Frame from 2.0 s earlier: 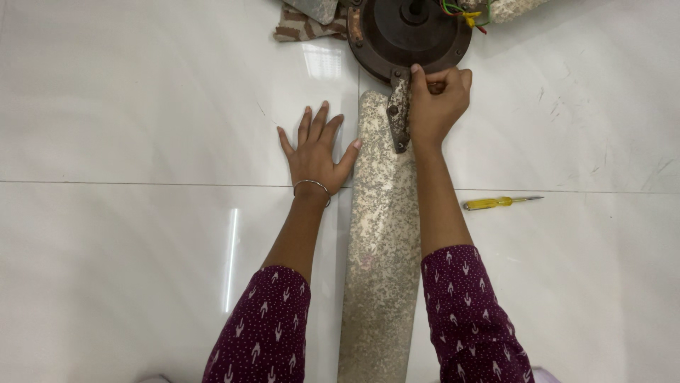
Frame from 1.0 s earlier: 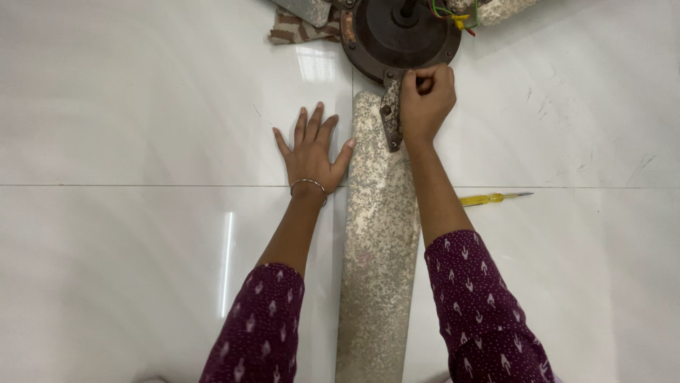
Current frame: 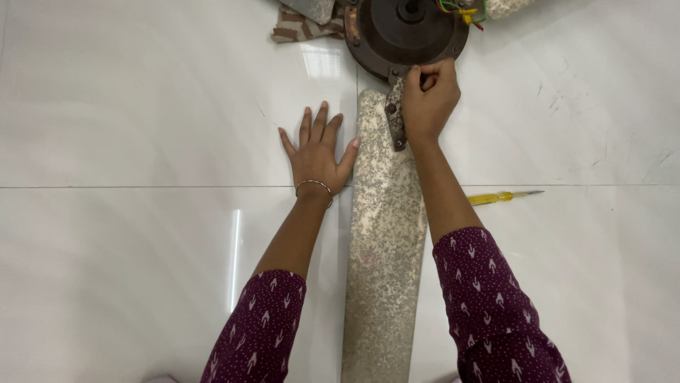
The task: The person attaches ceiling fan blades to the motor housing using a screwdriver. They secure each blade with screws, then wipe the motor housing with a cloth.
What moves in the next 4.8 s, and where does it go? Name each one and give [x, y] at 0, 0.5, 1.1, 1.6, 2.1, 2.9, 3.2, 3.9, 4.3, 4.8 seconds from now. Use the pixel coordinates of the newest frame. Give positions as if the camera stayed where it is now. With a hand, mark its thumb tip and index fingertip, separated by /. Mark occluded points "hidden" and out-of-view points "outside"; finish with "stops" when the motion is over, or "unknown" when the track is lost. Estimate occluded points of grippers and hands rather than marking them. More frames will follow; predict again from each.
yellow screwdriver: [503, 197] [503, 197] [503, 197] [503, 197] [512, 203] [428, 79] [429, 72] [415, 49] [415, 47] [401, 57]
right hand: [416, 69]/[422, 77] [417, 65]/[423, 77] [417, 63]/[423, 76] [425, 90]/[426, 84] [484, 204]/[476, 187] [442, 86]/[454, 62] [445, 78]/[452, 50] [425, 51]/[420, 23] [421, 50]/[425, 21] [392, 57]/[402, 45]

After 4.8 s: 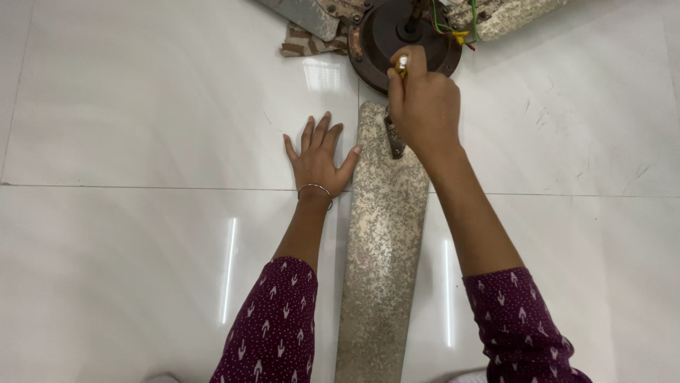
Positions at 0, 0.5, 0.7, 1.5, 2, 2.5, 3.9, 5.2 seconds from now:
yellow screwdriver: [403, 68] [406, 52] [421, 47] [415, 46] [413, 63] [420, 65] [415, 56] [417, 59]
right hand: [393, 67]/[402, 56] [390, 45]/[413, 42] [407, 37]/[428, 18] [405, 46]/[424, 36] [419, 69]/[418, 54] [425, 68]/[429, 57] [406, 54]/[428, 45] [423, 49]/[419, 46]

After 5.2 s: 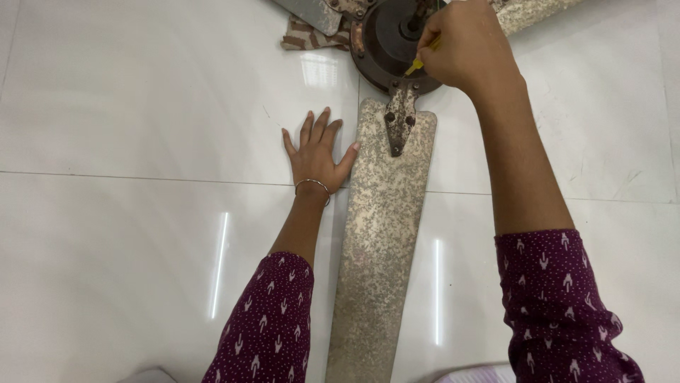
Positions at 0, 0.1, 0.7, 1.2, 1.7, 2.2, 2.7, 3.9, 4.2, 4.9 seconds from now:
right hand: [428, 50]/[424, 46] [427, 50]/[423, 46] [423, 56]/[420, 47] [419, 57]/[417, 47] [416, 40]/[426, 40] [426, 54]/[424, 48] [434, 60]/[437, 62] unknown

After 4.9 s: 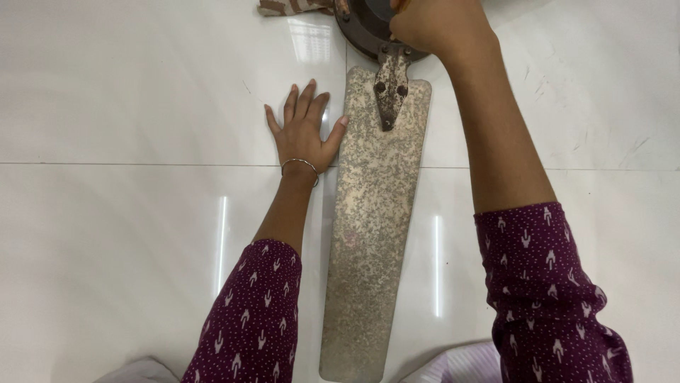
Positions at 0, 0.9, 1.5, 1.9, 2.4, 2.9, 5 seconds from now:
yellow screwdriver: hidden [402, 33] [446, 38] [437, 38] [434, 37] [423, 41] hidden
right hand: [403, 22]/[402, 14] outside [449, 38]/outside [443, 38]/[443, 10] [446, 41]/[440, 24] [444, 31]/[440, 15] unknown

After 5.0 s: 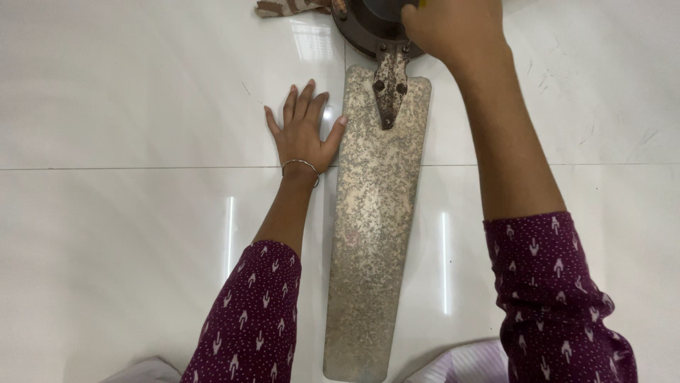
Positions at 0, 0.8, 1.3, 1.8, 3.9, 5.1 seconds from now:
three-blade ceiling fan with brown motor: [389, 10] [389, 10] [389, 10] [389, 10] [389, 10] outside
yellow screwdriver: hidden [414, 28] [416, 26] [418, 25] hidden [544, 166]

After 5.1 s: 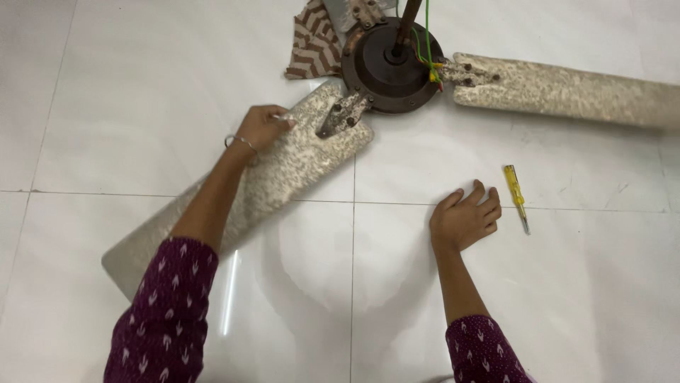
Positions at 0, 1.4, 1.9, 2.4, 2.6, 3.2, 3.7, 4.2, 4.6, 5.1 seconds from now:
yellow screwdriver: [516, 196] [516, 196] [516, 196] [516, 196] [512, 189] [435, 179] [423, 181] stops
brown striped cloth: [314, 45] [433, 192] [417, 194] [405, 196] [405, 196] [405, 196] [415, 182] [410, 195] stops
left hand: [296, 123]/[294, 119] [395, 187]/[393, 169] [373, 195]/[369, 168] [376, 194]/[367, 160] [378, 197]/[367, 161] [383, 200]/[377, 167] [369, 189]/[366, 160] [356, 150]/[363, 171] [362, 151]/[363, 178] [365, 151]/[367, 177]
right hand: [461, 192]/[480, 184] [468, 193]/[482, 189] [432, 194]/[459, 176] [468, 184]/[489, 174] [492, 189]/[518, 184] [434, 185]/[439, 173] [394, 182]/[393, 173] [378, 153]/[367, 181] stops

